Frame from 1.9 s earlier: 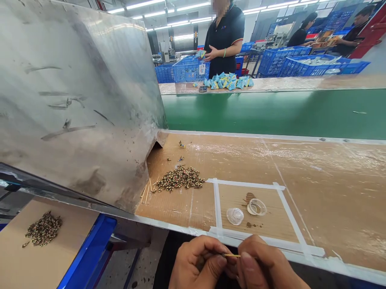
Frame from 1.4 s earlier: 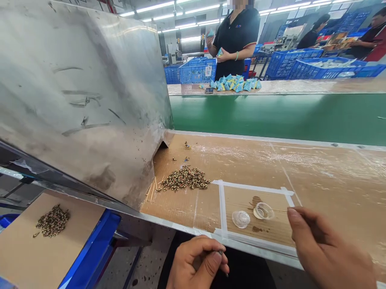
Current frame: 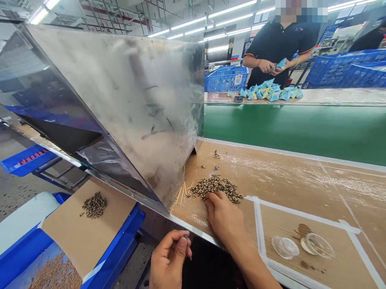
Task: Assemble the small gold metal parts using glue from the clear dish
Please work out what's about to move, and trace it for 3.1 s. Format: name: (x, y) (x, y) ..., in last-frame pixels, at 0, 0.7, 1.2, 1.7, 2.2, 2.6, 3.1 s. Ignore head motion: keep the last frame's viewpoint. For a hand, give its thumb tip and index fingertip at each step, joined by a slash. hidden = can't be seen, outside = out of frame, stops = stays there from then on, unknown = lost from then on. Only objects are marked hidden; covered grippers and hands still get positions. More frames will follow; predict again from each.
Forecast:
small blue metal piece: (186, 236) (196, 219) (224, 218) (228, 220) (229, 223) (230, 224) (232, 235)
small gold metal part: hidden hidden (226, 213) hidden hidden hidden (239, 235)
left hand: (188, 236)/(189, 236) (196, 218)/(198, 219) (225, 217)/(225, 222) (231, 221)/(229, 229) (233, 222)/(231, 230) (235, 222)/(231, 230) (232, 235)/(238, 242)
right hand: (210, 198)/(205, 199) (217, 202)/(215, 203) (234, 214)/(230, 219) (238, 220)/(234, 222) (239, 221)/(231, 222) (237, 224)/(228, 223) (246, 235)/(237, 245)

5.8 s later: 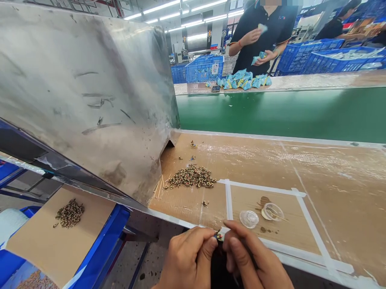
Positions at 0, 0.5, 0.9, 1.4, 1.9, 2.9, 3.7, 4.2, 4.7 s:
small blue metal piece: (216, 236) (217, 244) (216, 249) (223, 252) (225, 251) (224, 245) (219, 250) (220, 260) (220, 260)
small gold metal part: (220, 236) (222, 249) (223, 248) (226, 249) (228, 250) (227, 244) (224, 249) (226, 265) (225, 259)
left hand: (212, 240)/(219, 242) (213, 244)/(221, 264) (218, 253)/(221, 256) (216, 251)/(221, 269) (221, 250)/(221, 271) (220, 244)/(226, 263) (217, 256)/(221, 260) (218, 261)/(220, 283) (222, 267)/(218, 280)
right hand: (235, 239)/(225, 224) (232, 248)/(218, 248) (228, 250)/(223, 260) (231, 253)/(226, 268) (234, 252)/(230, 269) (233, 251)/(226, 259) (230, 256)/(221, 259) (235, 266)/(223, 263) (231, 260)/(226, 267)

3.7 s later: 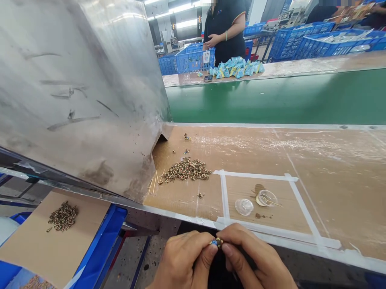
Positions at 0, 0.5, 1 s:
small blue metal piece: (214, 242) (215, 252) (215, 252)
small gold metal part: (219, 241) (221, 257) (220, 251)
left hand: (212, 248)/(216, 252) (214, 253)/(216, 274) (217, 260)/(214, 271)
right hand: (225, 247)/(217, 252) (230, 257)/(218, 256) (226, 252)/(221, 259)

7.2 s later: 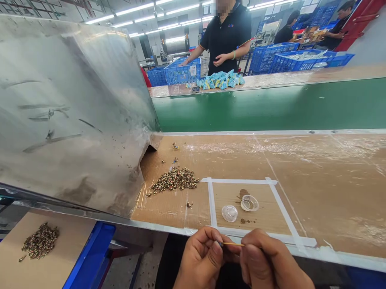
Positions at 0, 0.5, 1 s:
small blue metal piece: (220, 243) (212, 241) (181, 239)
left hand: (222, 246)/(223, 246) (211, 243)/(211, 244) (181, 240)/(184, 241)

